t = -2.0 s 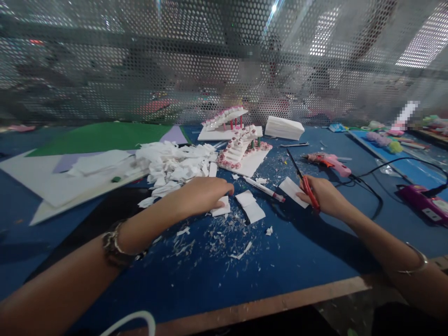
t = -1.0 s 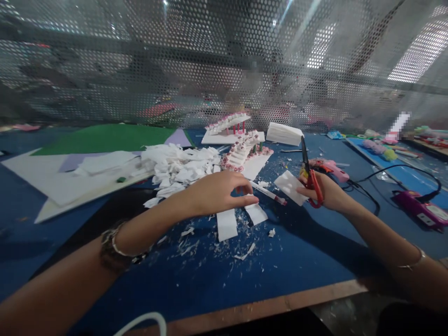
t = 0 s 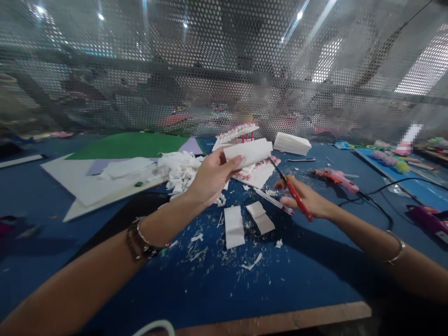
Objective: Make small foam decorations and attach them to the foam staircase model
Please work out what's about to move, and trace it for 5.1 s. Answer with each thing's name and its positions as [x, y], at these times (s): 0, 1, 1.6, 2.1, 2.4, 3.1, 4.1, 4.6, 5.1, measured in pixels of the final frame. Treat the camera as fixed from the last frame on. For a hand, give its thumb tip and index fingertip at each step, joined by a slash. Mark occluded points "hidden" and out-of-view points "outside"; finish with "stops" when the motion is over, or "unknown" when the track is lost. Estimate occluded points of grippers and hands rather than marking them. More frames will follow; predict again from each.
red and yellow scissors: [289, 187] [268, 192] [267, 187] [270, 185] [270, 183] [269, 182] [278, 167] [283, 183] [284, 184]
long white tissue strip: [248, 153] [238, 135] [249, 148] [250, 151] [249, 150] [250, 152] [247, 167] [242, 162] [258, 183]
short white tissue piece: hidden hidden hidden hidden hidden hidden [262, 177] [255, 190] [255, 190]
left hand: [243, 157]/[242, 149] [230, 145]/[239, 155] [248, 157]/[252, 154] [248, 157]/[256, 161] [247, 157]/[251, 162] [250, 159]/[254, 163] [257, 169]/[256, 177] [245, 159]/[253, 164] [261, 179]/[267, 179]
right hand: [279, 200]/[279, 189] [255, 217]/[251, 189] [255, 202]/[255, 193] [259, 186]/[266, 199] [259, 182]/[274, 200] [257, 190]/[268, 197] [270, 165]/[283, 186] [286, 184]/[296, 185] [262, 188]/[259, 171]

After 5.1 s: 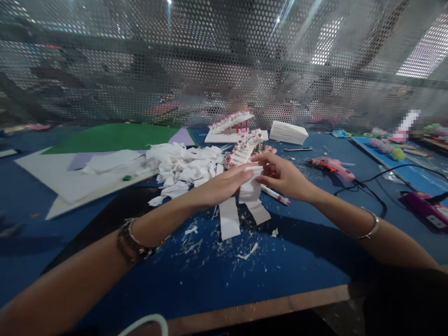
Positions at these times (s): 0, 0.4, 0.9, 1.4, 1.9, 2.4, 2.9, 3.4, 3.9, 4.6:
long white tissue strip: [252, 174] [250, 176] [261, 161] [282, 195] [285, 215] stops
left hand: [254, 169]/[262, 169] [242, 157]/[249, 161] [240, 164]/[243, 144] [256, 210]/[259, 213] [258, 239]/[259, 241] [263, 243]/[258, 247] [261, 242]/[256, 246] [254, 242]/[258, 236] [262, 247]/[260, 246] [270, 248]/[268, 250]
right hand: [256, 178]/[252, 161] [254, 185]/[250, 177] [288, 158]/[285, 158] [309, 181]/[303, 182] [271, 254]/[269, 239] [267, 246]/[269, 246] [267, 244]/[271, 244] [266, 253]/[266, 247] [275, 248]/[276, 250] [277, 259]/[277, 252]

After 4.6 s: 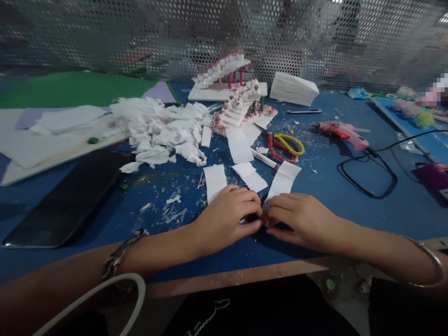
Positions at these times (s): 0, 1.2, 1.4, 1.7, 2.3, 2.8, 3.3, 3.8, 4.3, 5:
long white tissue strip: [281, 184] [282, 185] [282, 186] [281, 185] [277, 184] [276, 187] [276, 186] [274, 180] [269, 149] [261, 140]
left hand: [261, 219]/[259, 222] [262, 220]/[262, 217] [263, 225]/[262, 219] [265, 223]/[264, 222] [269, 222]/[266, 225] [270, 227]/[268, 226] [272, 223]/[267, 223] [272, 204]/[265, 201] [252, 143]/[245, 148] [254, 135]/[259, 132]
right hand: [268, 230]/[268, 224] [269, 225]/[272, 225] [272, 225]/[272, 223] [275, 229]/[278, 229] [278, 225]/[276, 227] [281, 227]/[277, 227] [280, 229]/[278, 226] [274, 201]/[274, 198] [258, 133]/[256, 123] [264, 133]/[255, 128]

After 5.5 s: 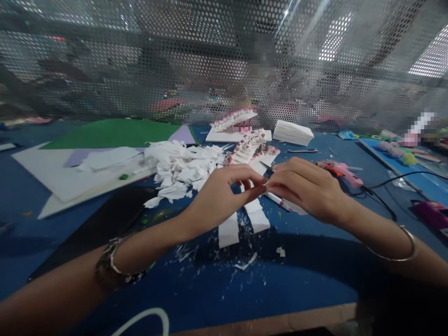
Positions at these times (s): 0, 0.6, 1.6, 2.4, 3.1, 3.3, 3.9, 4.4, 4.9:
long white tissue strip: [286, 200] [279, 203] [269, 197] [267, 195] [276, 197] [276, 195] [285, 201] [282, 200] [276, 206]
left hand: [266, 188]/[266, 192] [268, 193]/[268, 197] [266, 186]/[264, 197] [266, 185]/[265, 198] [270, 191]/[271, 195] [273, 198]/[271, 199] [270, 192]/[274, 192] [268, 190]/[276, 190] [275, 197]/[261, 192]
right hand: [272, 190]/[272, 188] [267, 190]/[275, 189] [276, 193]/[265, 189] [280, 196]/[269, 194] [275, 191]/[277, 191] [275, 193]/[279, 196] [279, 193]/[289, 194] [277, 191]/[285, 189] [273, 196]/[271, 193]

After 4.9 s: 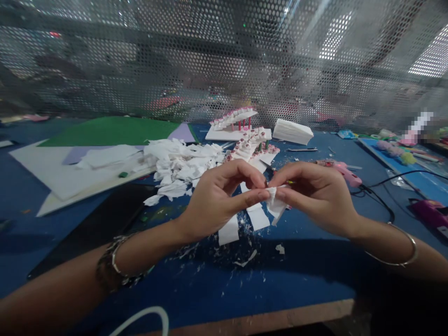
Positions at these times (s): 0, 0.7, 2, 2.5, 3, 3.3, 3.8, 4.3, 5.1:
long white tissue strip: [276, 203] [274, 196] [275, 192] [274, 191] [285, 200] [276, 196] [278, 195] [282, 196] [287, 208]
left hand: [275, 194]/[261, 189] [273, 200]/[286, 190] [273, 187]/[277, 191] [270, 186]/[270, 189] [269, 185]/[272, 192] [272, 189]/[273, 198] [272, 191]/[279, 195] [268, 193]/[289, 192] [270, 193]/[274, 194]
right hand: [273, 193]/[271, 190] [277, 195]/[280, 196] [286, 193]/[274, 192] [279, 190]/[269, 193] [281, 189]/[269, 191] [283, 195]/[272, 192] [280, 195]/[280, 193] [278, 194]/[282, 194] [278, 195]/[282, 197]

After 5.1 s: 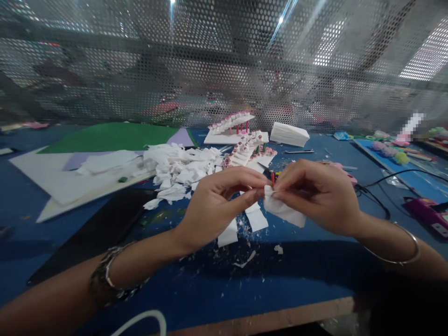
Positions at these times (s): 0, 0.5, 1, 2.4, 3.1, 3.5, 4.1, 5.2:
long white tissue strip: [281, 206] [279, 207] [272, 199] [275, 202] [275, 199] [270, 199] [275, 196] [276, 201]
left hand: [265, 192]/[270, 193] [269, 204]/[277, 201] [265, 189]/[266, 189] [266, 193]/[267, 194] [268, 195]/[268, 198] [271, 198]/[269, 200] [272, 204]/[279, 200] [271, 199]/[275, 201]
right hand: [273, 195]/[277, 196] [269, 201]/[278, 200] [274, 200]/[266, 198] [275, 200]/[265, 200] [274, 197]/[263, 197] [277, 208]/[271, 203] [274, 200]/[280, 200] [272, 198]/[280, 199]

